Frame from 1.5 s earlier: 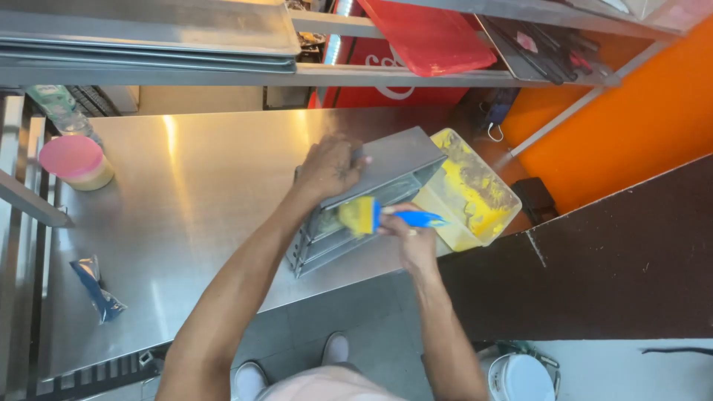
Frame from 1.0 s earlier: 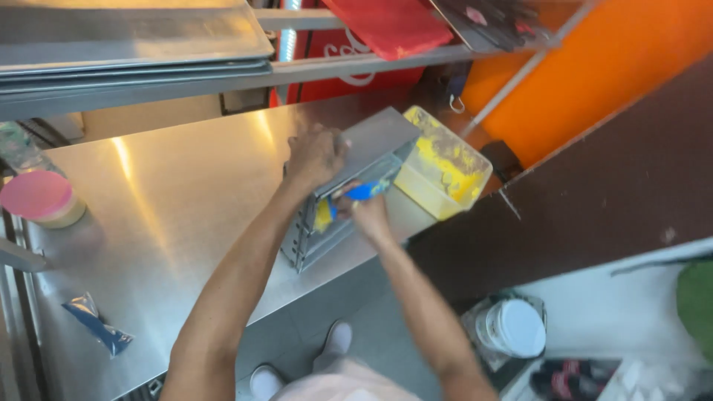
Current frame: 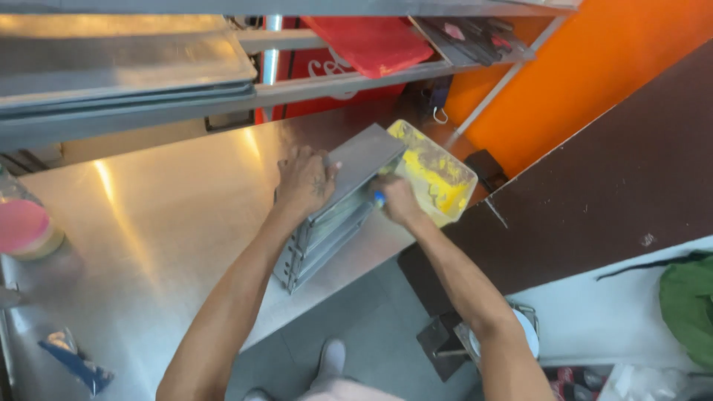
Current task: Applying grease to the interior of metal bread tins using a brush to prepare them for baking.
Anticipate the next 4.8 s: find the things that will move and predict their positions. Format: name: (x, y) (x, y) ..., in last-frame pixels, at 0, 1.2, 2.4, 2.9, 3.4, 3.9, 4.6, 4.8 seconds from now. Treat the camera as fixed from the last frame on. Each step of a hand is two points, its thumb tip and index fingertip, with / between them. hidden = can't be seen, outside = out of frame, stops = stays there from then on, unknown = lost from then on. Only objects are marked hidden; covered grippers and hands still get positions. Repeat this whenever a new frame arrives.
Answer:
three-compartment metal bread tin: (338, 205) (334, 195) (334, 207) (330, 242) (334, 230) (329, 222) stops
blue-handled pastry brush: (379, 197) (331, 233) (475, 190) (419, 264) (376, 241) (375, 236) (382, 242) (386, 240)
left hand: (335, 165)/(323, 158) (312, 263)/(270, 224) (317, 271)/(283, 231) (360, 234)/(351, 191) (370, 216)/(353, 180) (361, 208)/(344, 175) (351, 212)/(339, 179) (353, 210)/(339, 178)
right hand: (380, 199)/(368, 190) (325, 243)/(317, 233) (463, 188)/(475, 177) (416, 266)/(421, 260) (371, 239)/(373, 245) (373, 247)/(373, 233) (377, 248)/(379, 240) (387, 246)/(382, 238)

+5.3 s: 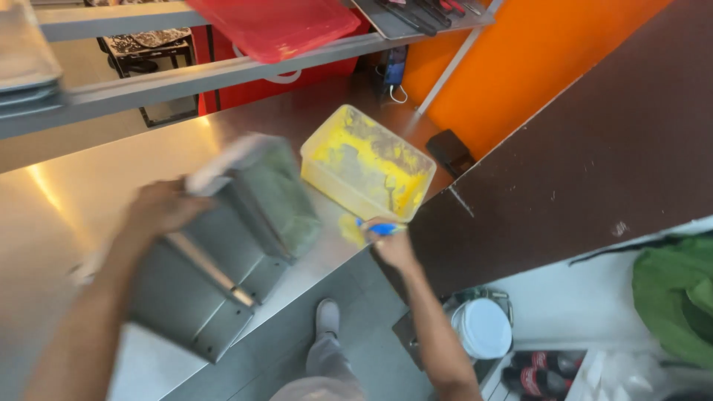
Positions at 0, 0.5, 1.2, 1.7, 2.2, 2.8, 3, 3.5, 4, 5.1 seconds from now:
three-compartment metal bread tin: (212, 247) (227, 249) (222, 257) (222, 257) (241, 245) (239, 248) (241, 249) (233, 257) (238, 255) (241, 249)
blue-handled pastry brush: (371, 229) (400, 141) (366, 148) (380, 148) (213, 265) (242, 233) (235, 239) (355, 139) (318, 159) (223, 277)
left hand: (216, 201)/(189, 192) (200, 246)/(180, 248) (354, 190)/(343, 191) (336, 209)/(324, 205) (167, 224)/(141, 208) (193, 235)/(163, 207) (196, 235)/(167, 208) (198, 238)/(171, 214) (197, 238)/(167, 214) (192, 235)/(164, 213)
right hand: (367, 233)/(365, 228) (398, 143)/(394, 141) (362, 150)/(361, 148) (375, 145)/(381, 142) (209, 265)/(208, 259) (240, 235)/(233, 228) (232, 241)/(231, 233) (350, 132)/(358, 133) (317, 164)/(323, 160) (215, 288)/(205, 281)

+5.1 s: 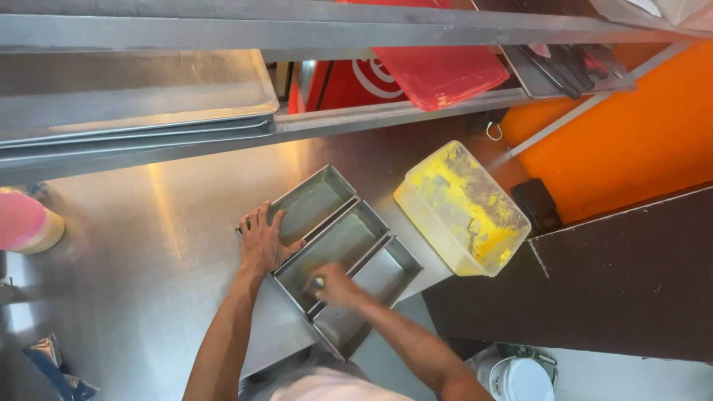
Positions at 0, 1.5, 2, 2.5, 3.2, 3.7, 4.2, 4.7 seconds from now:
three-compartment metal bread tin: (331, 257) (330, 256) (324, 259) (332, 257) (332, 256) (335, 251) (332, 253) (342, 246)
blue-handled pastry brush: (316, 283) (310, 273) (345, 230) (336, 238) (362, 234) (303, 282) (308, 276) (541, 240)
left hand: (306, 242)/(283, 214) (299, 244)/(280, 215) (297, 243)/(277, 217) (304, 243)/(283, 218) (308, 244)/(288, 226) (303, 241)/(284, 223) (299, 233)/(281, 206) (321, 247)/(315, 196)
right hand: (308, 292)/(301, 282) (305, 277)/(304, 272) (352, 238)/(354, 231) (339, 246)/(341, 240) (356, 237)/(351, 231) (291, 290)/(287, 284) (299, 284)/(300, 279) (538, 235)/(543, 233)

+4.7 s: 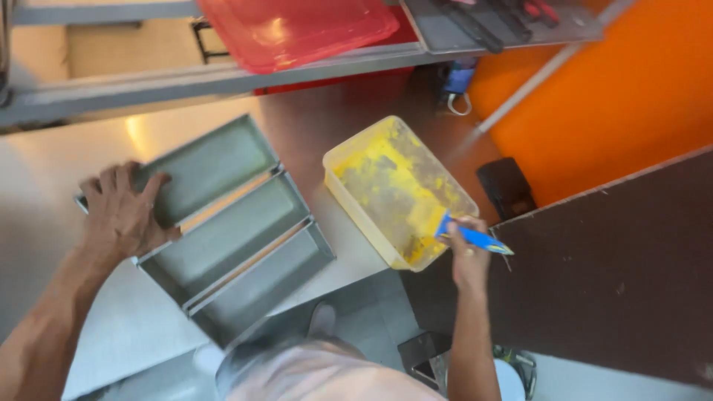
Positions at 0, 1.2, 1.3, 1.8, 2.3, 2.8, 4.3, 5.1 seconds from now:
three-compartment metal bread tin: (217, 236) (200, 201) (200, 201) (200, 201) (193, 221) (198, 224) (191, 225) (182, 223)
blue-handled pastry brush: (457, 231) (374, 168) (372, 162) (413, 205) (161, 290) (286, 222) (210, 259) (277, 238)
left hand: (177, 238)/(162, 180) (371, 219)/(351, 202) (369, 220)/(348, 204) (312, 291)/(321, 257) (155, 237)/(171, 175) (162, 246)/(181, 179) (168, 239)/(188, 176) (167, 236)/(181, 171)
right hand: (452, 225)/(461, 222) (371, 169)/(369, 166) (365, 162)/(368, 158) (404, 203)/(409, 200) (147, 296)/(144, 291) (292, 223)/(283, 214) (203, 256)/(207, 249) (277, 245)/(265, 237)

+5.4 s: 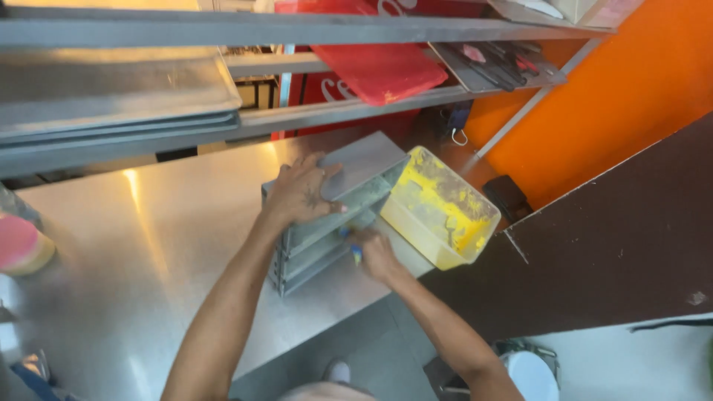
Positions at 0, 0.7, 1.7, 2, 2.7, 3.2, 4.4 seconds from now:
three-compartment metal bread tin: (331, 209) (325, 209) (329, 210) (312, 207) (314, 245) (305, 244) (315, 228)
blue-handled pastry brush: (355, 247) (346, 231) (436, 265) (487, 205) (355, 271) (319, 271) (310, 260)
left hand: (347, 207)/(342, 166) (344, 212)/(341, 170) (268, 257)/(225, 217) (294, 268)/(261, 250) (344, 244)/(322, 194) (304, 254)/(279, 211) (291, 240)/(277, 192)
right hand: (359, 251)/(343, 246) (352, 224)/(354, 228) (426, 267)/(427, 261) (475, 208)/(478, 203) (352, 272)/(353, 270) (313, 277)/(311, 263) (301, 269)/(311, 265)

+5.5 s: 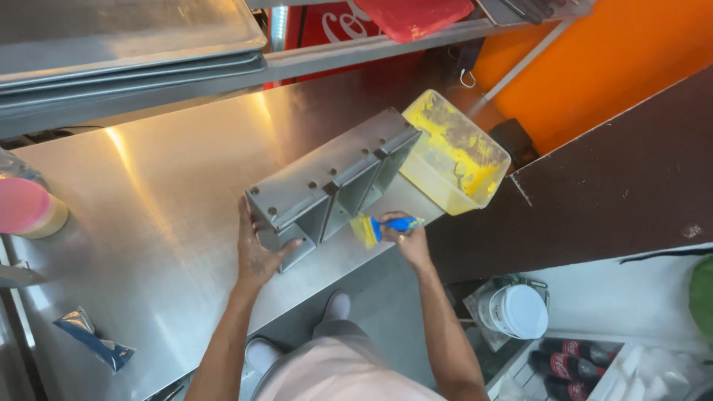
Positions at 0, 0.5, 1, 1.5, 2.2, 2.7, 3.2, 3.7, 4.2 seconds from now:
three-compartment metal bread tin: (332, 187) (319, 180) (318, 173) (335, 176) (390, 140) (386, 145) (350, 166) (334, 175) (355, 174)
blue-handled pastry brush: (383, 228) (348, 212) (475, 161) (369, 227) (456, 132) (429, 128) (382, 180) (357, 208) (347, 233)
left hand: (304, 240)/(239, 196) (279, 222)/(237, 185) (268, 221)/(256, 215) (285, 228)/(262, 218) (344, 169)/(301, 126) (408, 134)/(364, 89) (378, 165)/(345, 119) (366, 167)/(333, 126) (377, 163)/(344, 120)
right hand: (383, 227)/(383, 217) (341, 226)/(340, 221) (466, 167)/(464, 168) (372, 227)/(370, 231) (450, 129)/(455, 127) (427, 127)/(429, 125) (373, 188)/(370, 184) (363, 189)/(359, 180) (350, 232)/(345, 227)

